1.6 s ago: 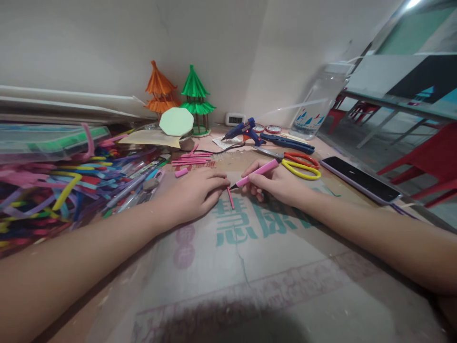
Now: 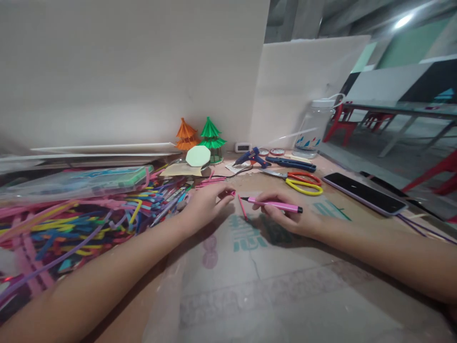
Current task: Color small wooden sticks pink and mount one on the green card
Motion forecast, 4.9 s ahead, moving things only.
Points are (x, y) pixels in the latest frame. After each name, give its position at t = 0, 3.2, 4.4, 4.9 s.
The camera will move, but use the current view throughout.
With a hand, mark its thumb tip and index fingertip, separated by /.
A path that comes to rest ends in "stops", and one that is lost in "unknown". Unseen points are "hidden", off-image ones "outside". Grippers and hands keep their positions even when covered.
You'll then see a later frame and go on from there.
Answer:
pink marker: (275, 205) (337, 197) (299, 185) (272, 250)
clear plastic marker case: (89, 183) (259, 187) (267, 183) (267, 211)
left hand: (230, 196)/(232, 193) (211, 181)/(211, 180) unknown
right hand: (263, 208)/(255, 205) (323, 188)/(310, 178) (288, 195)/(291, 176) (271, 244)/(272, 244)

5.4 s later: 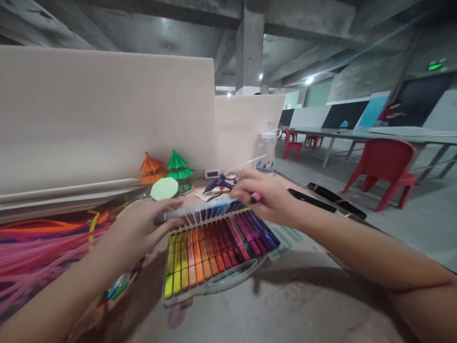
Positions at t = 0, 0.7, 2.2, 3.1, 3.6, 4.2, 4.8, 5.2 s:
pink marker: (256, 197) (231, 220) (238, 225) (241, 239) (240, 238) (233, 226) stops
clear plastic marker case: (214, 238) (213, 227) (213, 227) (212, 226) (212, 226) (205, 223) stops
left hand: (179, 218)/(180, 205) (169, 201)/(164, 187) (168, 202)/(166, 188) (167, 201)/(165, 188) (166, 202)/(165, 188) (162, 199)/(160, 186) stops
right hand: (239, 196)/(234, 205) (227, 228)/(234, 231) (231, 229)/(237, 227) (246, 230)/(239, 236) (256, 267)/(250, 253) (250, 225)/(243, 219) (245, 222)/(227, 212) (252, 227)/(234, 214)

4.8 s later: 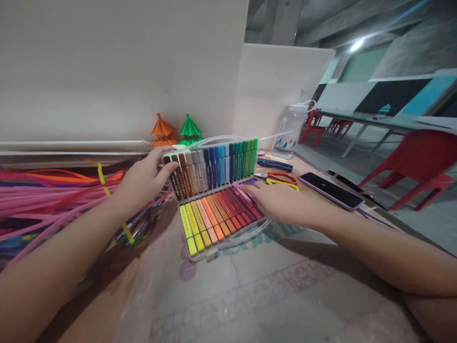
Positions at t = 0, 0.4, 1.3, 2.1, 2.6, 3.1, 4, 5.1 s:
clear plastic marker case: (216, 193) (217, 194) (217, 193) (221, 194) (228, 215) (215, 180) (223, 175) (219, 131)
left hand: (175, 164)/(173, 151) (175, 164)/(172, 150) (176, 165)/(173, 151) (179, 163)/(179, 164) (208, 233)/(212, 208) (193, 174)/(197, 166) (188, 170)/(188, 160) (225, 207)/(212, 208)
right hand: (259, 199)/(241, 187) (266, 204)/(247, 190) (253, 203)/(240, 186) (254, 171)/(258, 180) (249, 241)/(233, 227) (231, 168)/(224, 162) (252, 147)/(245, 152) (239, 138)/(255, 130)

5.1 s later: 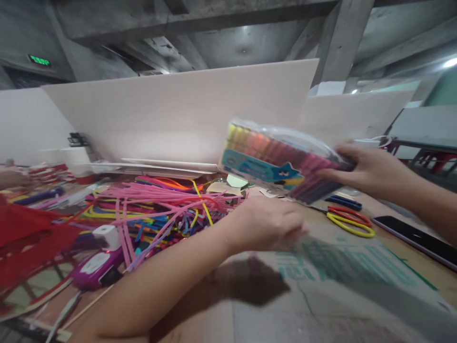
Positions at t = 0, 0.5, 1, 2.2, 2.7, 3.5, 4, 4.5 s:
clear plastic marker case: (282, 164) (139, 183) (149, 192) stops
small pink wooden stick: hidden hidden hidden hidden hidden (278, 208) (275, 199) (275, 194)
light green octagonal card: (238, 180) (238, 180) (245, 182) (288, 233) (283, 241) stops
right hand: (308, 173)/(323, 168) (171, 182)/(167, 184) (243, 184)/(237, 184) (304, 218)/(296, 218) (302, 220)/(296, 220) (302, 221)/(296, 221) (301, 223)/(295, 224) (301, 224)/(296, 226)

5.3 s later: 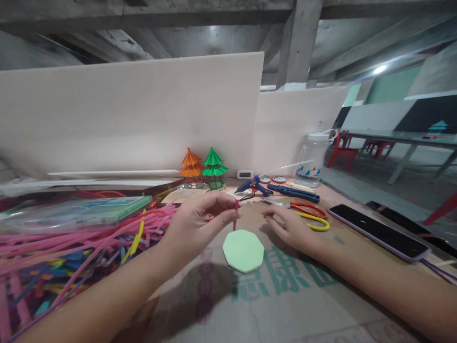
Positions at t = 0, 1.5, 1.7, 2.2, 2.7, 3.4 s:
small pink wooden stick: (236, 215) (232, 218) (227, 219) (219, 215) (223, 214) (226, 216)
blue hot glue gun: (253, 186) (251, 185) (251, 180) (263, 204) (265, 224) (263, 225)
left hand: (240, 213)/(237, 213) (237, 206)/(232, 198) (231, 207)/(224, 203) (221, 206)/(216, 204) (224, 206)/(222, 205) (228, 208)/(224, 206)
right hand: (267, 219)/(261, 217) (253, 193)/(255, 187) (254, 189)/(253, 183) (257, 214)/(254, 212) (258, 232)/(263, 230) (256, 235)/(265, 229)

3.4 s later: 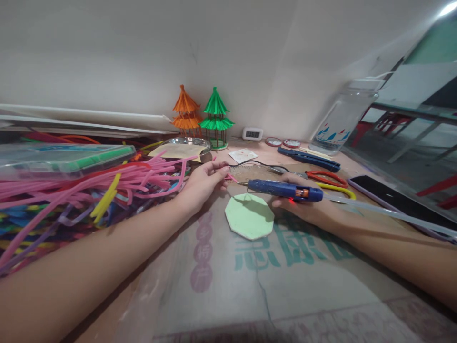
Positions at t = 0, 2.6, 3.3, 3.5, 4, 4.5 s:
small pink wooden stick: (231, 177) (227, 176) (228, 168) (238, 162) (244, 196) (248, 199)
light green octagonal card: (249, 216) (249, 216) (249, 216) (249, 216) (256, 211) (258, 210)
blue hot glue gun: (283, 191) hidden (263, 144) stops
left hand: (234, 169)/(228, 166) (232, 169)/(220, 157) (239, 163)/(230, 157) (247, 164)/(238, 168) (249, 195)/(243, 203) (251, 199)/(248, 205)

